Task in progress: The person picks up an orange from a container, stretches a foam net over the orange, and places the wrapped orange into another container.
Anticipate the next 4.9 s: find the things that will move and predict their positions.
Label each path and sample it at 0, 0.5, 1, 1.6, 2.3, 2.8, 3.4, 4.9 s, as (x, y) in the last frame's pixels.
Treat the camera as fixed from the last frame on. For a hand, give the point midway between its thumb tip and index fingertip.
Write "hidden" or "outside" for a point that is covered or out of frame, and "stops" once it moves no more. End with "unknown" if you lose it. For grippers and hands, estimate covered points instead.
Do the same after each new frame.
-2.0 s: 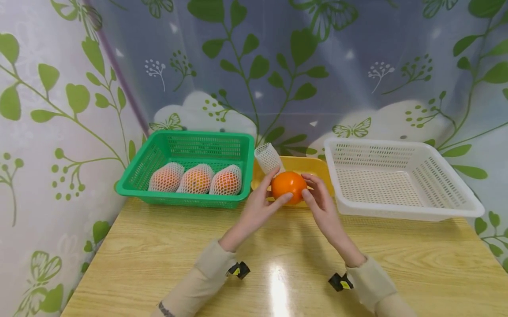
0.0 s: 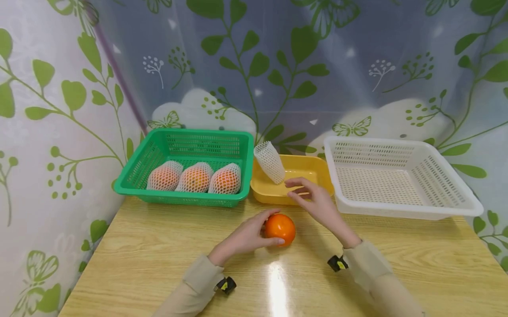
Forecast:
white foam net sleeve: (270, 162) (270, 162) (268, 164) (276, 154) (290, 160) (288, 173) (283, 181) (281, 209)
left hand: (280, 221) (281, 221) (281, 222) (280, 220) (271, 184) (268, 184) (263, 178) (267, 196)
right hand: (285, 188) (279, 167) (277, 171) (281, 165) (289, 172) (285, 184) (286, 184) (295, 200)

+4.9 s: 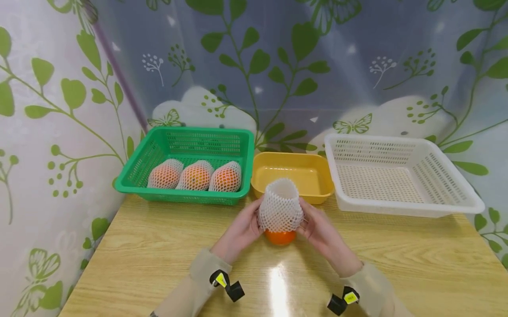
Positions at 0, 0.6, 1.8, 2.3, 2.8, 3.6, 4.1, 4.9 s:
orange: (280, 233) (280, 233) (279, 224) (277, 223) (279, 219) (278, 213) (291, 202) (287, 202)
white foam net sleeve: (281, 207) (280, 222) (280, 223) (277, 223) (279, 222) (278, 215) (291, 203) (288, 204)
left hand: (268, 194) (264, 208) (267, 199) (271, 200) (272, 203) (272, 201) (274, 198) (276, 191)
right hand: (295, 198) (294, 210) (289, 210) (286, 207) (292, 204) (294, 199) stops

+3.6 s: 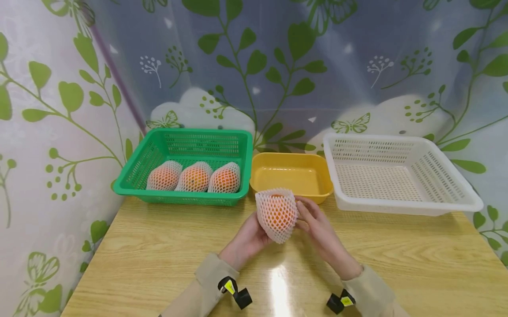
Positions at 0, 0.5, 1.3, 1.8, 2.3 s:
orange: (277, 213) (290, 202) (287, 202) (281, 203) (214, 159)
white foam net sleeve: (277, 215) (290, 204) (287, 204) (282, 204) (215, 158)
left hand: (272, 201) (273, 198) (276, 191) (278, 192) (225, 157)

